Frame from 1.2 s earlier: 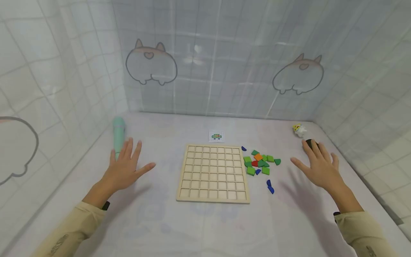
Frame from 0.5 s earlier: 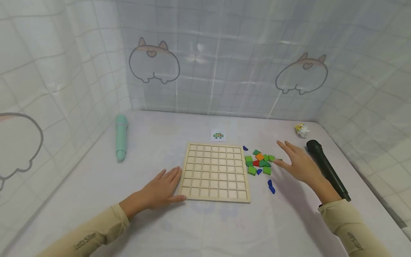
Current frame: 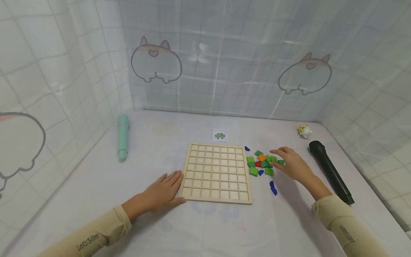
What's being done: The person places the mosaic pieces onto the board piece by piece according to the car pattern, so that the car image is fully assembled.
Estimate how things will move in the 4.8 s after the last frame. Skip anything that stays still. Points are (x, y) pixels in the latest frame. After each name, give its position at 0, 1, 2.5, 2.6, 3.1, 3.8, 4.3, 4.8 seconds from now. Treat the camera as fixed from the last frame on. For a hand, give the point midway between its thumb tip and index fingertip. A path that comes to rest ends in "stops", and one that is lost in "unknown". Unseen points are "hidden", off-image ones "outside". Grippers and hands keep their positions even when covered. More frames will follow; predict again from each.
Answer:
dark green quarter-circle tile: (264, 164) (264, 163) (258, 157) (255, 154) (231, 153) (211, 158) stops
right hand: (267, 160) (260, 164) (257, 159) (253, 158) (228, 156) (207, 160) (205, 162) (205, 163)

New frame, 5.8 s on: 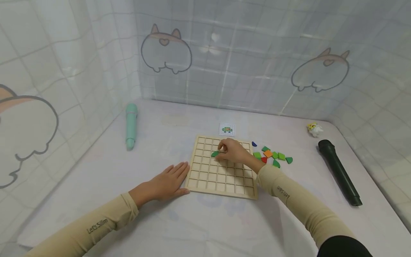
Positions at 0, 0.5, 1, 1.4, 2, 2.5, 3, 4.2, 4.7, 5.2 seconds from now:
light green square tile: (282, 156) (282, 156) (282, 156) (282, 156) (281, 156) (281, 156) (279, 150) (227, 154) (223, 154) (223, 154)
right hand: (212, 155) (232, 149) (263, 152) (280, 157) (279, 158) (279, 159) (277, 153) (222, 156) (220, 157) (219, 157)

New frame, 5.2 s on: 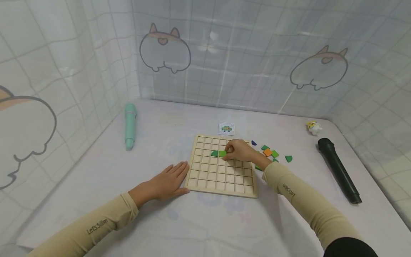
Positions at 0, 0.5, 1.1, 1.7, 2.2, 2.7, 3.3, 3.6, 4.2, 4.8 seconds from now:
dark green quarter-circle tile: (289, 158) (289, 158) (289, 158) (289, 158) (289, 157) (289, 157) (287, 157) (287, 158) (278, 153) (245, 152)
right hand: (219, 156) (219, 156) (235, 151) (269, 152) (286, 159) (286, 160) (284, 159) (284, 160) (275, 154) (241, 154)

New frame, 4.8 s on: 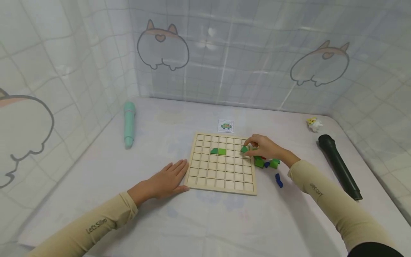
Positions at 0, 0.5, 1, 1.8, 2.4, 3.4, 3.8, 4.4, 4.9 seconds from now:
dark green quarter-circle tile: (244, 150) (235, 152) (230, 152) stops
right hand: (240, 152) (230, 154) (225, 154) (224, 155) (231, 150) (271, 157) (275, 161) (272, 160) (269, 158)

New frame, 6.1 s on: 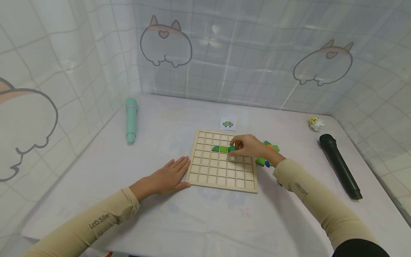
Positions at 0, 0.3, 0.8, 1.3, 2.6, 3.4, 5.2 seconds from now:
dark green quarter-circle tile: (232, 149) (222, 149) (211, 151) (208, 152) stops
right hand: (225, 151) (214, 153) (201, 155) (199, 157) (204, 155) (263, 147) (268, 147)

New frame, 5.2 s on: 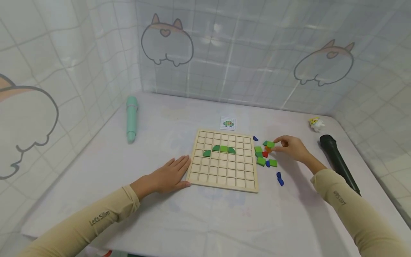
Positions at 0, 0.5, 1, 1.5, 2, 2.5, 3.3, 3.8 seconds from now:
light green square tile: (270, 144) (236, 150) (219, 153) (216, 155) stops
right hand: (269, 147) (234, 152) (215, 155) (212, 157) (211, 157) (218, 153) (265, 149) (269, 148)

